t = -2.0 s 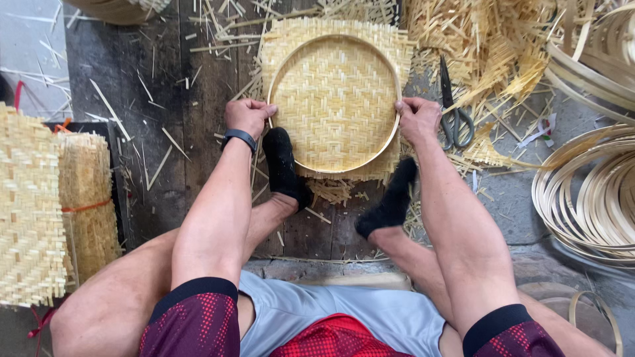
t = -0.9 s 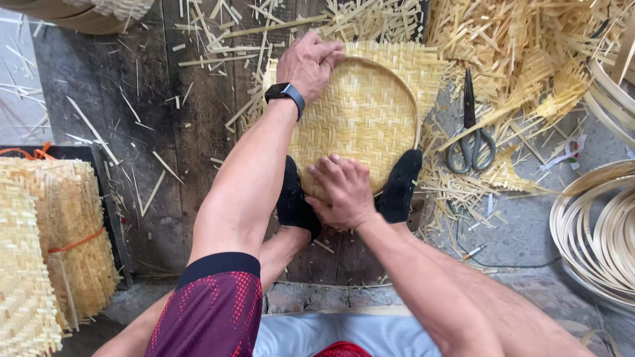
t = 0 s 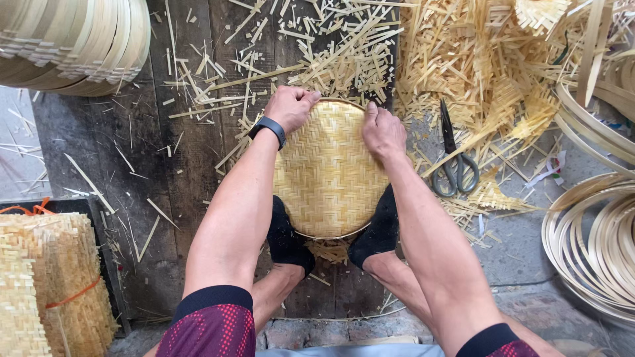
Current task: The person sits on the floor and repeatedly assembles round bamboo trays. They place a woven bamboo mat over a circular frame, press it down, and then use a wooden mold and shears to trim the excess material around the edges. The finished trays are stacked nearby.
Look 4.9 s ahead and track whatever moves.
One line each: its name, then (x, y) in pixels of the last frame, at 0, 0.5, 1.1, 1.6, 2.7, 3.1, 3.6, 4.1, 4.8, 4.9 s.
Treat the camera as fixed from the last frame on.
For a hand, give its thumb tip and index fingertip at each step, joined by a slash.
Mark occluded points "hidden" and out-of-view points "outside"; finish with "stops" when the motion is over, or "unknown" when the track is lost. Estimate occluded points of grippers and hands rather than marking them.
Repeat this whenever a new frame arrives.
bamboo rim hoop: (329, 169) (333, 171) (329, 173) (327, 176) (335, 168) (337, 174) (324, 171) (362, 175) (350, 196) (353, 198)
woven bamboo tray mat: (329, 169) (333, 171) (329, 173) (327, 176) (335, 165) (337, 170) (324, 167) (362, 175) (350, 197) (354, 198)
round wooden mold: hidden hidden hidden hidden hidden hidden hidden (360, 172) (347, 195) (351, 196)
left hand: (318, 94)/(312, 108) (317, 98)/(306, 99) (297, 91)/(274, 75) (258, 149)/(264, 169) (272, 164)/(263, 169) (255, 187)/(248, 185) (256, 162)/(261, 159) (260, 151)/(299, 156) (323, 197)/(285, 171) (323, 200)/(290, 172)
right hand: (372, 104)/(371, 125) (396, 102)/(369, 116) (287, 87)/(293, 86) (264, 130)/(292, 117) (390, 204)/(398, 182) (480, 262)/(490, 245) (396, 145)/(380, 150) (456, 149)/(426, 143) (359, 185)/(368, 145) (365, 192)/(381, 153)

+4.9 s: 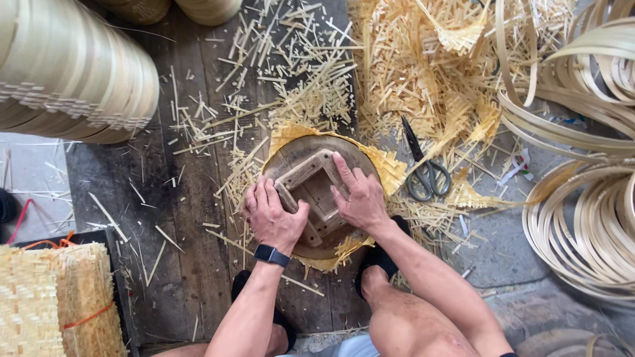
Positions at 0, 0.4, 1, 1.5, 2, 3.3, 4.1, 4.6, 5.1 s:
black metal shears: (422, 164) (424, 158) (415, 187) (385, 180) (394, 174) (369, 157) (375, 157) (371, 160) (369, 161)
trimmed woven offcut strip: hidden hidden hidden hidden hidden hidden (358, 141) (372, 165) (386, 177)
left hand: (300, 204)/(269, 183) (323, 196)/(289, 175) (353, 203)/(340, 169) (349, 207)/(339, 170) (340, 217)/(344, 180) (354, 214)/(328, 180) (334, 236)/(334, 194) (351, 196)/(310, 170) (350, 210)/(321, 171)
right hand: (334, 193)/(338, 156) (412, 170)/(413, 165) (408, 207)/(423, 203) (390, 193)/(408, 190) (397, 182)/(414, 181) (386, 167)/(394, 158) (383, 167)/(399, 153) (392, 171)/(400, 155) (400, 164)/(399, 147)

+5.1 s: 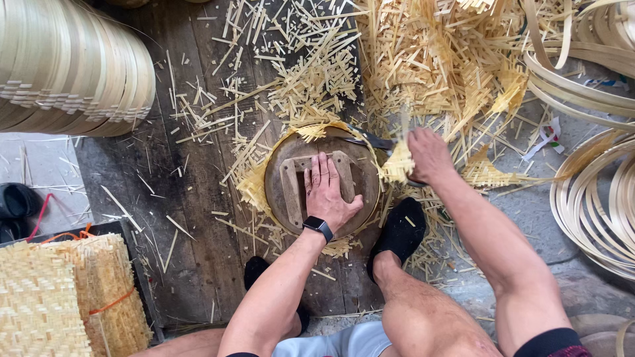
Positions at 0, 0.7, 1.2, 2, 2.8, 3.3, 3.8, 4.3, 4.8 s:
black metal shears: (382, 145) (378, 150) (384, 154) (382, 150) (377, 145) (378, 146) (365, 148) (481, 73) (452, 145)
trimmed woven offcut strip: (399, 162) (393, 180) (377, 176) (401, 163) (387, 147) (390, 142) (369, 132) (457, 63) (396, 149)
left hand: (358, 198)/(327, 158) (347, 216)/(336, 167) (331, 229)/(342, 182) (354, 206)/(328, 170) (336, 227)/(338, 185) (322, 224)/(337, 193) (310, 229)/(332, 202) (313, 229)/(330, 206) (340, 125)/(334, 122)
right hand: (414, 148)/(412, 129) (394, 147)/(402, 136) (405, 146)/(405, 139) (411, 143)/(415, 141) (403, 150)/(410, 145) (403, 150)/(415, 150) (383, 151)/(391, 144) (473, 99)/(487, 107) (393, 172)/(395, 173)

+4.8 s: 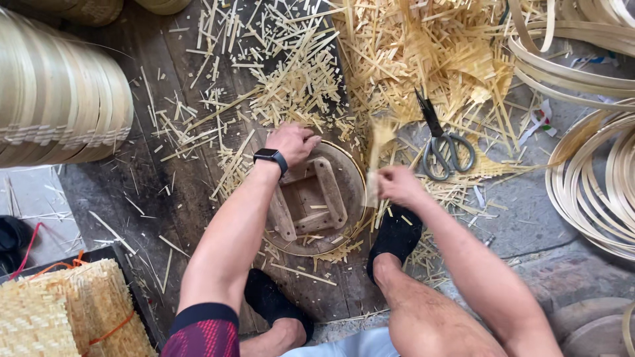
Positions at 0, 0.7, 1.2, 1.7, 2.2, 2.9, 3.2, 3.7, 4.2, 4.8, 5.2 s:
bamboo rim hoop: (312, 198) (314, 198) (302, 204) (304, 201) (302, 179) (298, 182) (297, 168) (226, 162) (292, 182) (299, 155) (5, 53)
woven bamboo tray mat: (312, 198) (314, 198) (302, 204) (304, 201) (302, 179) (298, 182) (294, 165) (226, 162) (292, 182) (299, 155) (9, 56)
round wooden mold: (311, 197) (311, 198) (302, 204) (305, 200) (302, 179) (295, 181) (314, 178) (345, 191) (323, 180) (298, 169) (298, 169)
trimmed woven offcut strip: (379, 154) (363, 151) hidden hidden hidden hidden hidden hidden hidden hidden hidden
left hand: (318, 137)/(312, 134) (302, 136)/(299, 144) (248, 189)/(242, 188) (255, 221)/(260, 230) (294, 236)/(293, 238) (268, 219)/(258, 222) (275, 226)/(256, 203) (138, 172)/(157, 166) (223, 154)/(223, 155) (309, 231)/(320, 210) (2, 120)/(31, 116)
right hand: (378, 178)/(380, 177) (360, 150)/(361, 146) (356, 197)/(362, 187) (357, 202)/(363, 188) (357, 196)/(360, 192) (296, 202)/(305, 172) (333, 164)/(311, 159) (376, 189)/(366, 171) (368, 182)/(363, 175) (373, 212)/(373, 210) (375, 208)/(375, 205)

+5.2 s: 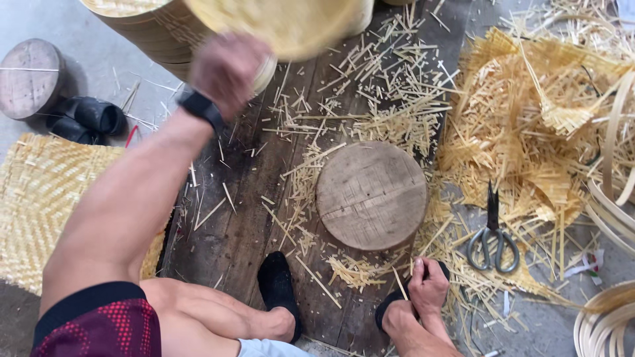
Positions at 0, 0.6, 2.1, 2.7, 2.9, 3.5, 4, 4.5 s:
bamboo rim hoop: (278, 12) outside hidden hidden hidden hidden hidden hidden
woven bamboo tray mat: (278, 15) outside hidden hidden hidden hidden hidden hidden
square woven bamboo mat: hidden hidden (217, 169) (362, 187) (375, 200) (379, 198) (408, 212) (379, 193)
darker square woven mat: hidden hidden (182, 194) (267, 151) stops
left hand: (243, 46)/(254, 53) (150, 3)/outside (177, 187)/(171, 196) (343, 257)/(356, 241) (348, 229)/(359, 217) (324, 193)/(316, 194) (378, 251)/(377, 250) (322, 193)/(316, 190)
right hand: (419, 260)/(419, 258) (422, 259)/(422, 257) (422, 255)/(423, 253) (451, 235)/(429, 229) (428, 227)/(428, 224) (398, 224)/(421, 201) (371, 233)/(380, 204) (367, 231)/(375, 201)

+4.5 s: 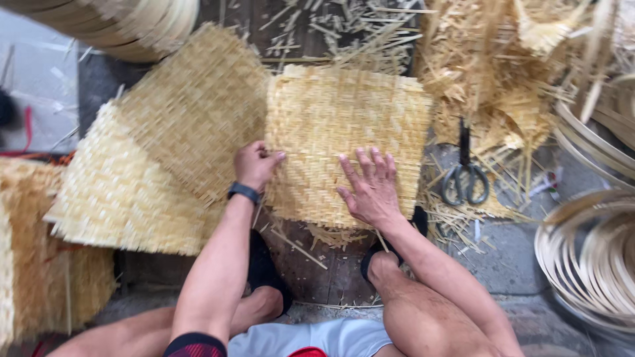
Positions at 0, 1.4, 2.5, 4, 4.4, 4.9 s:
square woven bamboo mat: (345, 146) (367, 162) stops
thin bamboo hoop: hidden (626, 64) (451, 283) (388, 213) (394, 219) (383, 160)
left hand: (282, 154)/(274, 153) (297, 118)/(279, 88) (373, 151)/(364, 200) (299, 136)/(299, 162) (308, 148)/(296, 177) (265, 122)/(274, 150)
right hand: (339, 190)/(343, 157) (618, 170)/(607, 164) (380, 190)/(437, 191) (511, 141)/(470, 157) (482, 131)/(476, 159) (524, 139)/(479, 146)

